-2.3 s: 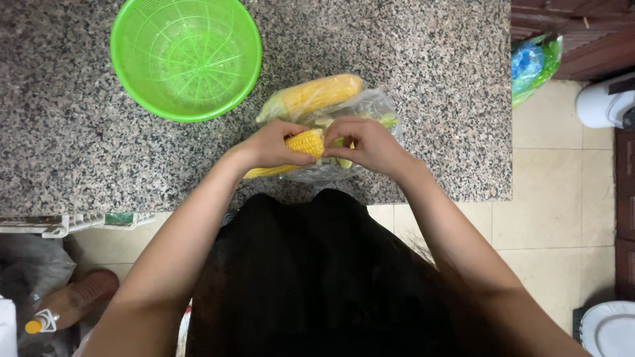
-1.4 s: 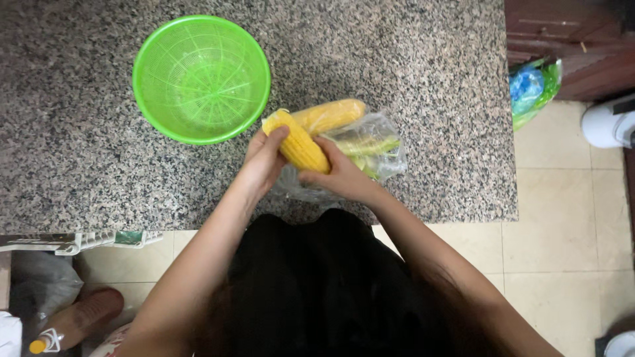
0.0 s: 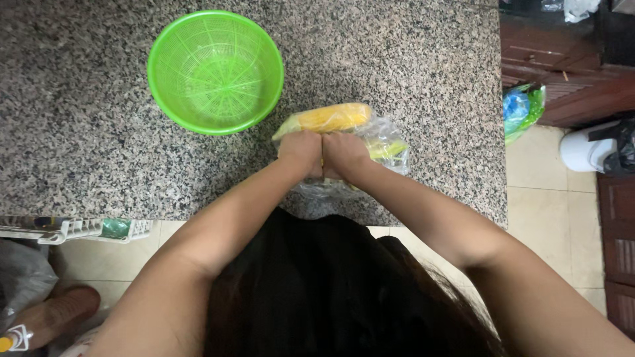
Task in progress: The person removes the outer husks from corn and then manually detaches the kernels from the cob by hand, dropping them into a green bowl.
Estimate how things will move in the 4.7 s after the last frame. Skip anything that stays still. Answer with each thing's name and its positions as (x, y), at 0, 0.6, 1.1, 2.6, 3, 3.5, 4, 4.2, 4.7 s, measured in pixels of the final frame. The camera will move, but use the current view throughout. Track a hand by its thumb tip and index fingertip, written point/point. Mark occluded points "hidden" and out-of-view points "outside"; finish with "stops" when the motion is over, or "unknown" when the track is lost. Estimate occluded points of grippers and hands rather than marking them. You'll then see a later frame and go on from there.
longer yellow corn cob half: (301, 156) (260, 156) (192, 143) (219, 128) (224, 135) (222, 137) (210, 122) (209, 122) (214, 125)
shorter tapered corn cob half: (339, 157) (320, 147) (249, 160) (235, 96) stops
left hand: (316, 167)/(310, 155) (281, 164)/(274, 156) (180, 131)/(200, 124) (216, 124)/(227, 119) (215, 123)/(231, 130) (217, 120)/(229, 132) (207, 118)/(209, 112) (207, 117)/(210, 111) (214, 119)/(224, 115)
right hand: (322, 164)/(330, 151) (318, 149)/(334, 129) (258, 147)/(258, 128) (249, 129)/(247, 130) (242, 126)/(238, 125) (232, 129)/(229, 125) (231, 126)/(239, 123) (230, 125)/(232, 120) (241, 119)/(240, 121)

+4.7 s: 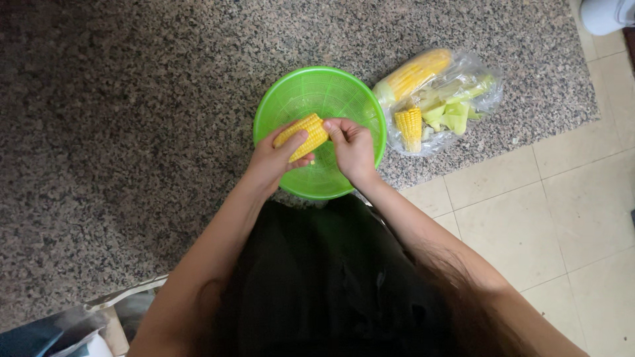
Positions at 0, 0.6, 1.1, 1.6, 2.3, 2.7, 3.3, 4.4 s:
right hand: (327, 124)/(322, 125) (323, 122)/(318, 124) (320, 121)/(314, 122) (327, 118)/(316, 119) (330, 113)/(319, 118) (326, 117)/(318, 120) (322, 117)/(311, 121) (318, 114)/(308, 117)

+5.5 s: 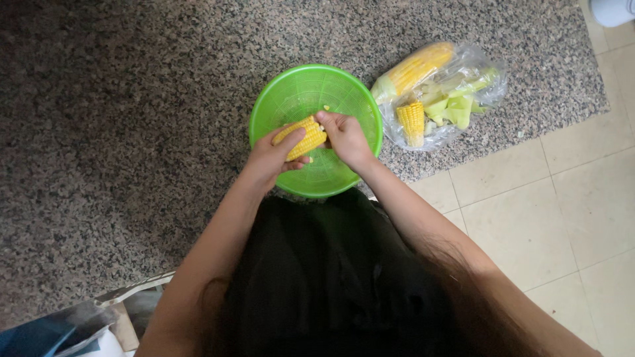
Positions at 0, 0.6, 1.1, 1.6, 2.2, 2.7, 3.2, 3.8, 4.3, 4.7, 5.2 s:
left hand: (301, 131)/(305, 127) (307, 140)/(302, 126) (310, 148)/(301, 121) (310, 148)/(300, 117) (313, 152)/(301, 117) (308, 159)/(301, 126) (309, 157)/(300, 123) (311, 160)/(306, 127) (312, 162)/(312, 131) (315, 157)/(308, 123) (307, 163)/(309, 132)

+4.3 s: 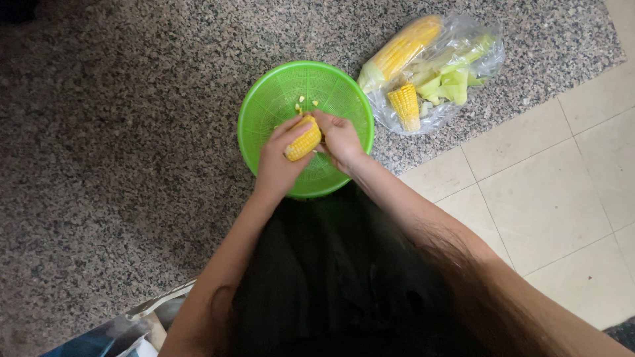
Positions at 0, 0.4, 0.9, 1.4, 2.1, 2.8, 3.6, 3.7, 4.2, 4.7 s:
longer yellow corn cob half: (303, 139) (298, 135) (300, 139) (296, 141) (301, 132) (292, 133) (284, 139) (286, 138) (285, 148) (273, 153)
left hand: (313, 154)/(310, 122) (315, 149)/(305, 114) (308, 155)/(307, 123) (307, 159)/(302, 124) (306, 141)/(296, 115) (306, 139)/(301, 121) (306, 127)/(304, 122) (308, 129)/(305, 124) (296, 126)/(298, 125) (407, 97)/(415, 94)
right hand: (319, 113)/(305, 117) (316, 113)/(308, 119) (321, 114)/(316, 117) (319, 120)/(310, 121) (328, 113)/(317, 112) (326, 117)/(324, 121) (312, 124)/(310, 119) (315, 128)/(314, 121) (326, 136)/(327, 132) (312, 169)/(309, 152)

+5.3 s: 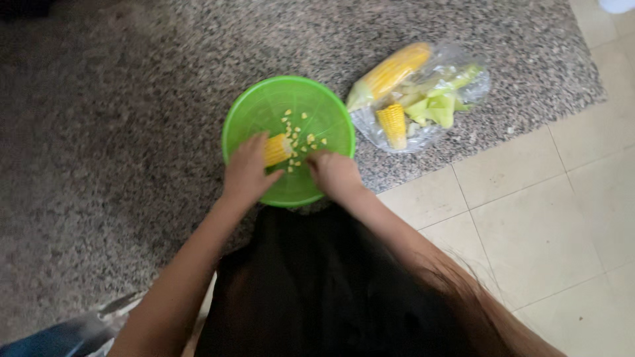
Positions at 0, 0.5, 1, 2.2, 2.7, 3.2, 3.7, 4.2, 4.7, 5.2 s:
longer yellow corn cob half: (270, 152) (291, 152) (281, 145) (290, 141) (295, 143) (294, 144) (289, 140) (290, 142) (299, 145) (297, 139)
left hand: (280, 169)/(264, 132) (296, 152)/(288, 137) (278, 134)/(274, 129) (292, 131)/(282, 126) (295, 133)/(283, 128) (290, 131)/(286, 132) (285, 126)/(285, 131) (284, 123)/(288, 139) (297, 131)/(296, 130) (300, 142)/(287, 125)
right hand: (310, 166)/(312, 164) (315, 131)/(309, 110) (307, 133)/(295, 131) (313, 133)/(302, 130) (320, 129)/(306, 131) (319, 133)/(308, 139) (309, 132)/(299, 131) (304, 141)/(304, 127) (325, 128)/(309, 132) (318, 124)/(305, 121)

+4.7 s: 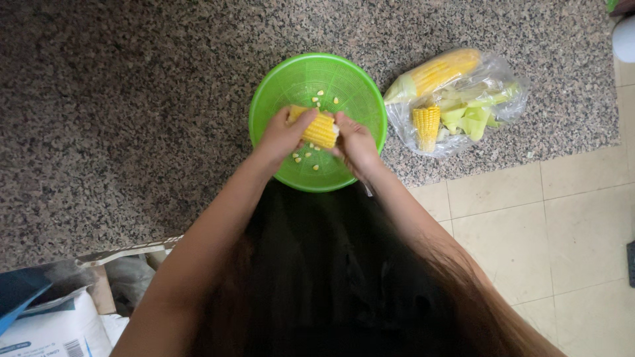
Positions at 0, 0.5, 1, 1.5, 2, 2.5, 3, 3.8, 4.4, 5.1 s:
left hand: (313, 113)/(310, 112) (315, 124)/(303, 106) (317, 125)/(303, 107) (315, 126)/(303, 110) (315, 127)/(301, 109) (303, 114)/(293, 107) (307, 117)/(296, 109) (292, 106)/(294, 119) (292, 109)/(295, 120) (289, 111)/(298, 126)
right hand: (341, 112)/(322, 115) (336, 107)/(320, 103) (334, 108)/(320, 106) (347, 105)/(322, 107) (331, 110)/(321, 108) (330, 115)/(326, 104) (327, 117)/(318, 113) (321, 120)/(312, 122) (336, 112)/(327, 104) (324, 114)/(315, 115)

